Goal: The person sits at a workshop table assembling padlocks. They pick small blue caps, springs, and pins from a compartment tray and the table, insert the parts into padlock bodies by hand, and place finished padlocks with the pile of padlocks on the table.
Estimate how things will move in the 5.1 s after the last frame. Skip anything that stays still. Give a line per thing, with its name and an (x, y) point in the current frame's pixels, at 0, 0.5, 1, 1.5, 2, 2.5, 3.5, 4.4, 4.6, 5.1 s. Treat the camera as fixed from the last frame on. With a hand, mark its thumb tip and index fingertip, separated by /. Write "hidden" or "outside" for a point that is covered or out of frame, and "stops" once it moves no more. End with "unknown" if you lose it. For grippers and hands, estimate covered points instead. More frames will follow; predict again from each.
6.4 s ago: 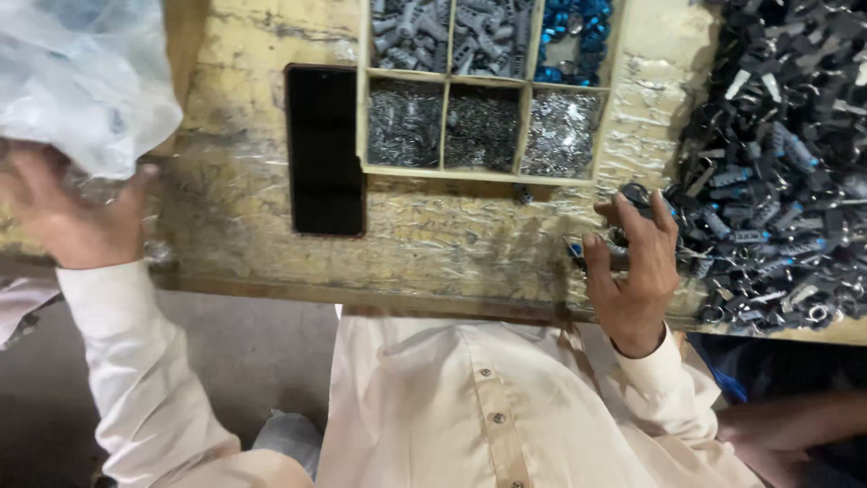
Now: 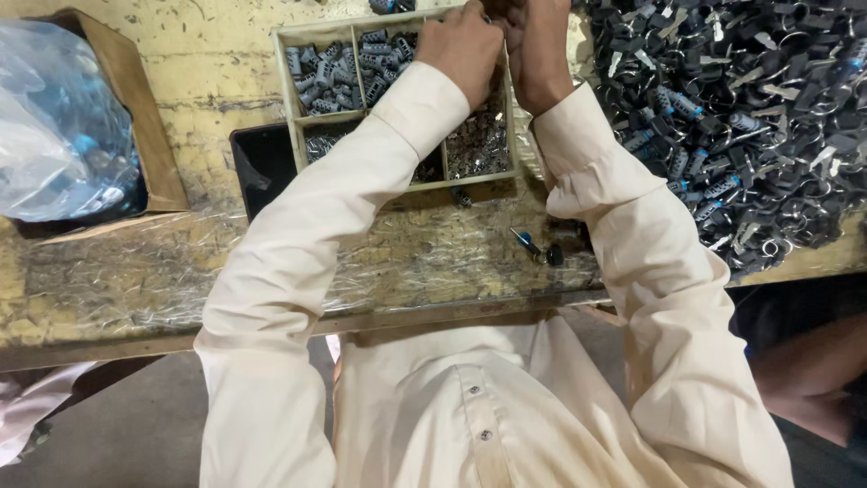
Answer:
grey lock cylinder: (461, 198) (461, 198) (461, 198) (473, 241) (485, 283) (486, 275) (409, 341) (423, 348) (436, 341) (434, 298)
black-headed keys on a ring: (545, 252) (545, 252) (545, 252) (545, 252) (545, 252) (545, 252) (545, 252) (565, 281) (553, 264) (520, 235)
small blue cap: hidden hidden hidden hidden (483, 282) (486, 274) hidden (417, 341) (431, 332) (446, 296)
left hand: (487, 64)/(489, 33) (481, 18)/(476, 22) (404, 299)/(395, 299) (444, 311)/(437, 292) (363, 278)/(277, 254) (401, 309)/(368, 280) (409, 313)/(424, 309) (426, 341)/(440, 312) (420, 337)/(438, 334) (443, 308)/(448, 284)

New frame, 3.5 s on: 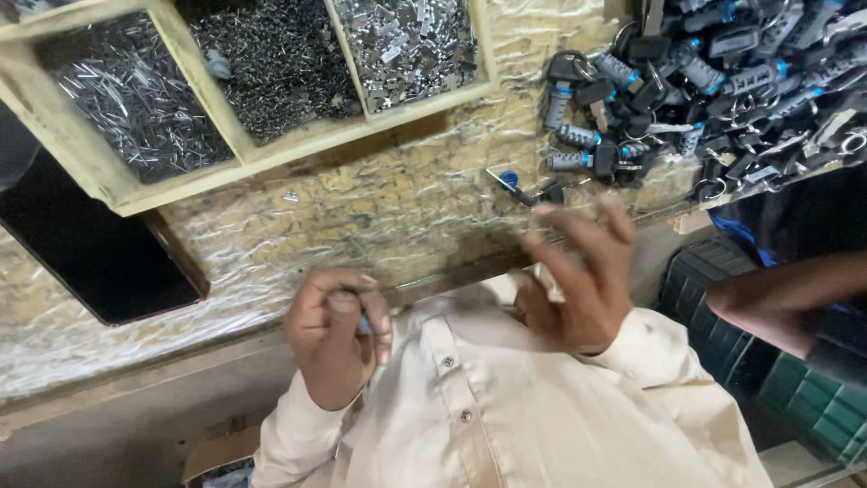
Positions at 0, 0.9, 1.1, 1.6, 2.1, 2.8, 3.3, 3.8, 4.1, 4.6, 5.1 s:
grey lock cylinder: (363, 325) (382, 362) (398, 342) (388, 263) (396, 241) (401, 295) (413, 302) hidden hidden hidden (410, 270)
black-headed keys on a ring: (535, 195) (564, 215) (549, 195) (502, 179) (502, 179) (502, 179) (460, 301) (444, 304) (437, 303) (442, 281) (434, 266)
small blue cap: hidden (365, 350) (386, 326) (395, 263) (405, 241) (405, 295) (413, 302) (414, 297) (408, 294) (411, 275) (414, 259)
left hand: (356, 288)/(375, 273) (384, 345)/(396, 299) (375, 336)/(399, 326) (400, 275)/(402, 239) (406, 249)/(405, 211) (416, 299)/(409, 270) (429, 307)/(414, 276) (424, 299)/(416, 286) (410, 283)/(396, 296) (418, 287)/(402, 266) (418, 279)/(400, 278)
right hand: (495, 256)/(511, 222) (560, 216)/(576, 200) (556, 213)/(568, 192) (503, 196)/(502, 186) outside (511, 178)/(529, 142) (496, 292)/(479, 271) (487, 298)/(463, 280) (475, 300)/(455, 276) (469, 285)/(452, 262) (455, 282)/(448, 264)

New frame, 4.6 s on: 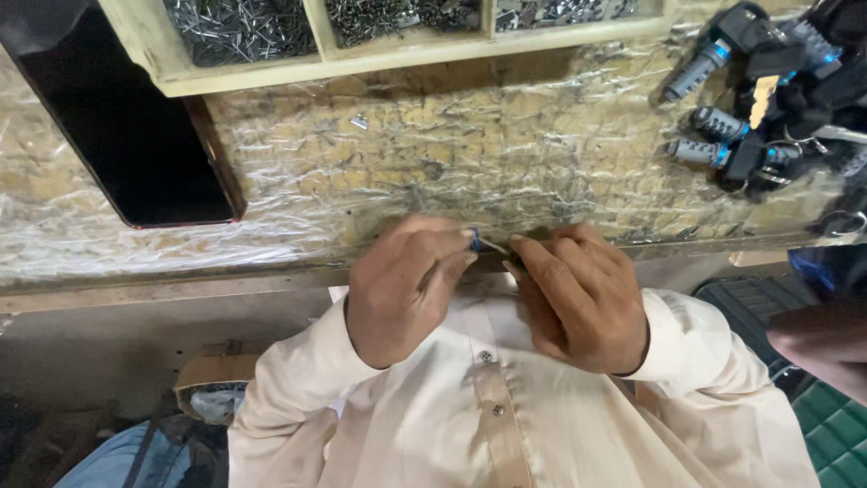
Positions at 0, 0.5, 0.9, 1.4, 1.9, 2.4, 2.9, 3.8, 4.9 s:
grey lock cylinder: hidden (463, 236) (468, 239) (475, 260) (460, 243) (458, 247) (453, 246) (453, 246) hidden
black-headed keys on a ring: (509, 255) (503, 230) (499, 229) (607, 161) (598, 165) stops
small blue cap: (473, 240) (480, 215) (483, 212) (588, 129) (563, 134) stops
tiny metal lock part: hidden hidden hidden (498, 190) (510, 197) (514, 248) (518, 307) (510, 299) hidden
left hand: (470, 256)/(462, 229) (470, 247)/(452, 242) (473, 248)/(450, 228) (468, 266)/(470, 236) (453, 252)/(451, 220) (460, 248)/(450, 221) (500, 313)/(496, 293) (490, 300)/(504, 299) (487, 204)/(492, 198)
right hand: (526, 266)/(520, 237) (510, 260)/(514, 237) (506, 268)/(507, 248) (621, 211)/(634, 176) (553, 224)/(525, 195) (545, 197)/(530, 167) (535, 298)/(536, 301) (585, 244)/(595, 235) (579, 87)/(587, 73)

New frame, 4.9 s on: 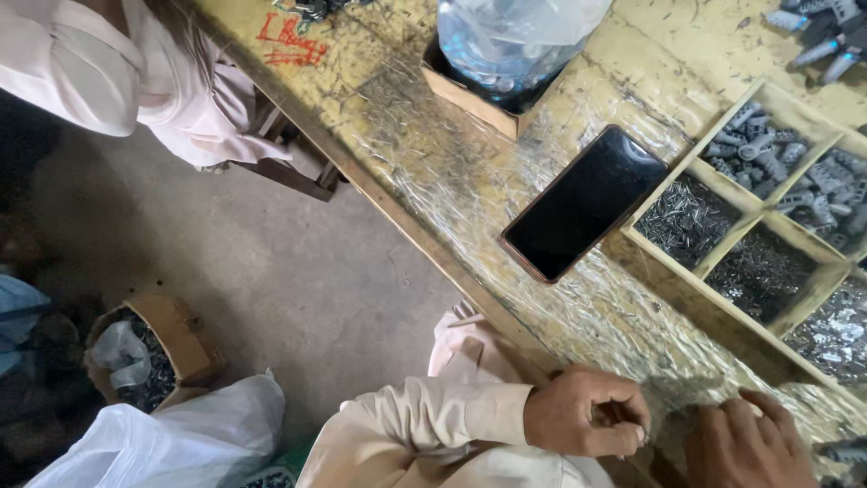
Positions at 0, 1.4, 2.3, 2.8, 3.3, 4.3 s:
tiny metal lock part: hidden hidden hidden hidden (632, 479) outside
left hand: (632, 436)/(630, 437) (660, 397)/(663, 402) (662, 418)/(666, 422) (662, 429)/(664, 432) (622, 474)/(630, 478) outside

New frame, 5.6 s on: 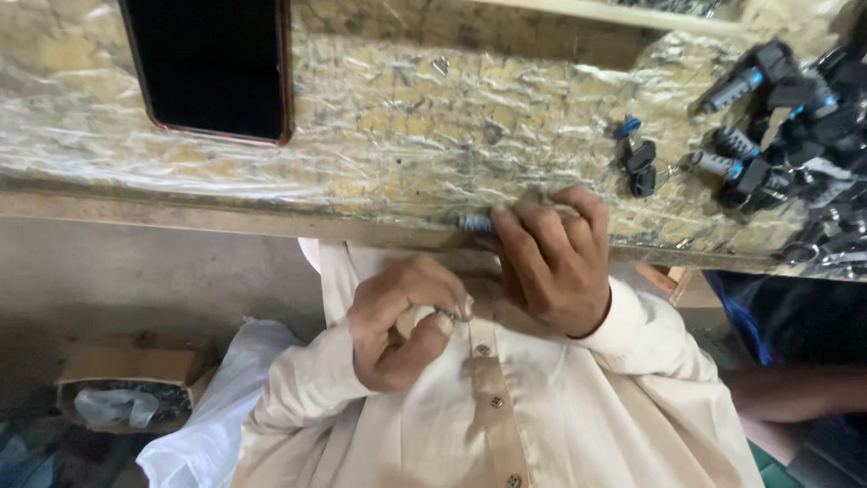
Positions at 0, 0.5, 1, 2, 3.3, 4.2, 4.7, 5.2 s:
grey lock cylinder: (477, 224) (524, 297) (510, 309) (497, 281) hidden hidden hidden hidden
small blue cap: hidden hidden hidden hidden hidden hidden (559, 181) (523, 225)
tiny metal lock part: (454, 314) (487, 317) (501, 304) hidden hidden hidden hidden hidden
left hand: (438, 314)/(448, 307) (474, 316)/(485, 313) (488, 310)/(479, 302) (499, 293)/(511, 262) (504, 249)/(503, 249) (502, 241)/(514, 234) (498, 210)/(493, 202) (505, 227)/(504, 212)
right hand: (498, 252)/(502, 215) (528, 305)/(524, 277) (516, 315)/(521, 281) (542, 313)/(542, 269) unknown

